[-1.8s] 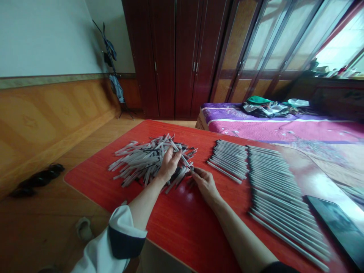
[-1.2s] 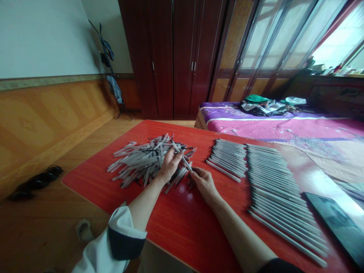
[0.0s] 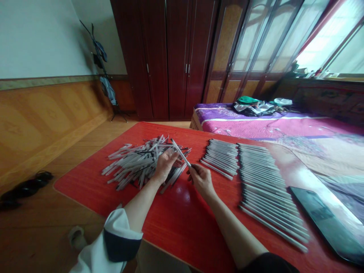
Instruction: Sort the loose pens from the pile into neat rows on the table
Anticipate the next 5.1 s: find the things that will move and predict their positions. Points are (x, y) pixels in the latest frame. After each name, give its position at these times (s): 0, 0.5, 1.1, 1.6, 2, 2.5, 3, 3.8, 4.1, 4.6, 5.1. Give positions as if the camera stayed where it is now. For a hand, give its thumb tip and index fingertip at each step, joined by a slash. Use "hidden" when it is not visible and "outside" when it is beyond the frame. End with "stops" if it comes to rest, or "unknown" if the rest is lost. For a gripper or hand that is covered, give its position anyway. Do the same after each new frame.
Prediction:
grey pen with black tip: (182, 155) (211, 169) (214, 169) (218, 172) stops
thin black pen refill: hidden hidden hidden hidden hidden hidden hidden (186, 171) (187, 168) (188, 164) (205, 154)
left hand: (177, 152)/(179, 153) (168, 148)/(170, 146) (168, 148)/(168, 146) (162, 146)/(163, 143) (169, 151)/(170, 146) (179, 161)/(182, 158) (182, 164)/(184, 157) (174, 151)/(177, 148) (175, 152)/(179, 150) (180, 158)/(185, 155) (178, 157)/(182, 155)
right hand: (190, 166)/(187, 170) (226, 178)/(224, 181) (223, 172)/(222, 174) (183, 171)/(178, 169) (184, 172)/(178, 169) (185, 170)/(182, 171) (188, 165)/(185, 159) (189, 171)/(187, 173) (191, 169)/(190, 169) (194, 159)/(194, 159) (222, 150)/(219, 154)

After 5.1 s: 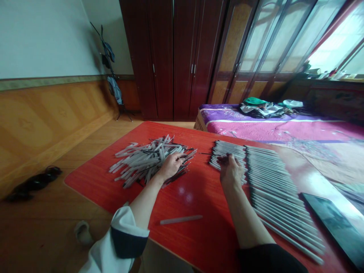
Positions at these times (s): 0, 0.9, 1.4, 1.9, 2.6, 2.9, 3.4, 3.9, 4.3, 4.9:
grey pen barrel: (184, 159) (183, 160) (179, 160) (180, 163) (178, 165) (178, 165) (178, 164) (183, 160) (149, 140) (139, 142)
thin black pen refill: (213, 155) (208, 157) (201, 159) (200, 158) (200, 158) (200, 158) (198, 158) (193, 156) hidden hidden
left hand: (185, 157)/(189, 155) (187, 163)/(181, 157) (180, 162)/(175, 159) (182, 165)/(176, 163) (184, 166)/(176, 162) (183, 165)/(175, 162) (183, 165)/(175, 163) (192, 165)/(191, 166) (153, 137)/(156, 141) (138, 137)/(140, 136)
right hand: (231, 152)/(228, 156) (222, 156)/(220, 156) (216, 156)/(215, 157) (216, 154)/(214, 155) (216, 152)/(215, 153) (216, 152)/(214, 154) (212, 152)/(211, 155) (199, 159)/(194, 156) (184, 168)/(183, 166) (155, 183)/(157, 186)

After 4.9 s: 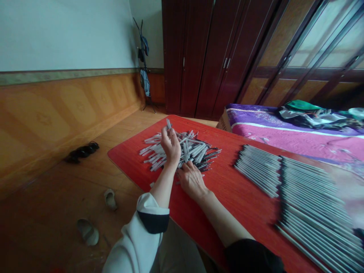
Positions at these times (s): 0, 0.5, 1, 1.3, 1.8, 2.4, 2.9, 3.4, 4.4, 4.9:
grey pen barrel: (171, 133) (180, 138) (201, 154) (204, 154) (204, 154) (202, 155) stops
left hand: (172, 129)/(173, 128) (182, 138)/(182, 133) (202, 150)/(204, 145) (203, 151)/(204, 145) (204, 152)/(206, 146) stops
right hand: (179, 174)/(180, 177) (188, 166)/(187, 168) (218, 142)/(218, 144) (216, 144)/(215, 144) (214, 144)/(213, 144) (213, 145)/(210, 144) stops

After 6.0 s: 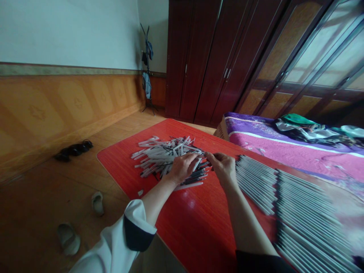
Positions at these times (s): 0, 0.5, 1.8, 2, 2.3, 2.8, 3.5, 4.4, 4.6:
grey pen barrel: (195, 165) (197, 163) (175, 147) (174, 147) (173, 147) (175, 148) (176, 149) (187, 153) (188, 154)
left hand: (198, 159)/(202, 156) (197, 159)/(201, 154) (177, 146)/(177, 142) (176, 146)/(177, 142) (175, 145)/(176, 144) (178, 146)/(178, 145) (176, 143)/(173, 147) (181, 142)/(183, 146) (182, 143)/(183, 146)
right hand: (207, 153)/(205, 157) (207, 153)/(203, 154) (188, 173)/(188, 175) (195, 167)/(196, 169) (191, 169)/(189, 168) (190, 170)/(188, 171) (190, 167)/(190, 166) (194, 159)/(193, 158) (195, 158)/(195, 158)

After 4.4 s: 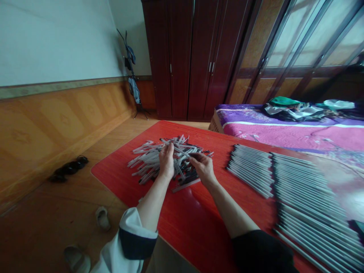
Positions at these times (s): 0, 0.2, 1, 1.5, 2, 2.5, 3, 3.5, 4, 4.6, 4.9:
grey pen barrel: (181, 152) (182, 153) (188, 156) (237, 181) (248, 187) stops
translucent grey pen barrel: (187, 186) (187, 186) (187, 186) (187, 186) (187, 186) (187, 186) (186, 190) (176, 189) (176, 194) (179, 198) (181, 202)
left hand: (172, 143)/(175, 146) (174, 143)/(176, 146) (184, 147)/(185, 150) (186, 151)/(185, 145) (187, 154)/(187, 147) (187, 156)/(189, 150) (180, 158)/(181, 150) (173, 187)/(175, 183) (169, 188)/(169, 190) (172, 187)/(174, 186) (184, 192)/(184, 195)
right hand: (188, 157)/(187, 156) (188, 156)/(189, 156) (192, 160)/(191, 161) (246, 187)/(248, 194) (258, 191)/(258, 195) (201, 186)/(196, 187) (199, 188)/(196, 191) (186, 193)/(183, 193) (195, 179)/(192, 182) (198, 180)/(196, 184) (201, 176)/(199, 180)

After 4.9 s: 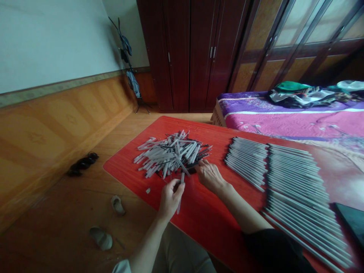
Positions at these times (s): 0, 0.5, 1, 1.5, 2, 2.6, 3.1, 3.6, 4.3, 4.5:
translucent grey pen barrel: (180, 193) (182, 185) (182, 187) (181, 187) (179, 192) (178, 191) (177, 190) (174, 186) (180, 185) (181, 185)
thin black pen refill: (196, 165) (194, 165) (191, 170) (184, 178) hidden hidden hidden hidden hidden hidden
left hand: (184, 183)/(184, 186) (185, 185)/(185, 186) (185, 186)/(185, 186) (183, 185)/(185, 183) (182, 184)/(183, 185) (179, 182)/(180, 182) (179, 182)/(180, 182) (175, 181)/(177, 179) (183, 184)/(185, 184) (183, 185)/(186, 184)
right hand: (200, 169)/(198, 173) (198, 159)/(199, 161) (194, 162)/(195, 164) (186, 170)/(186, 173) (190, 172)/(182, 170) (201, 160)/(200, 160) (188, 168)/(185, 170) (182, 180)/(178, 179) (190, 169)/(187, 167) (190, 171)/(188, 170)

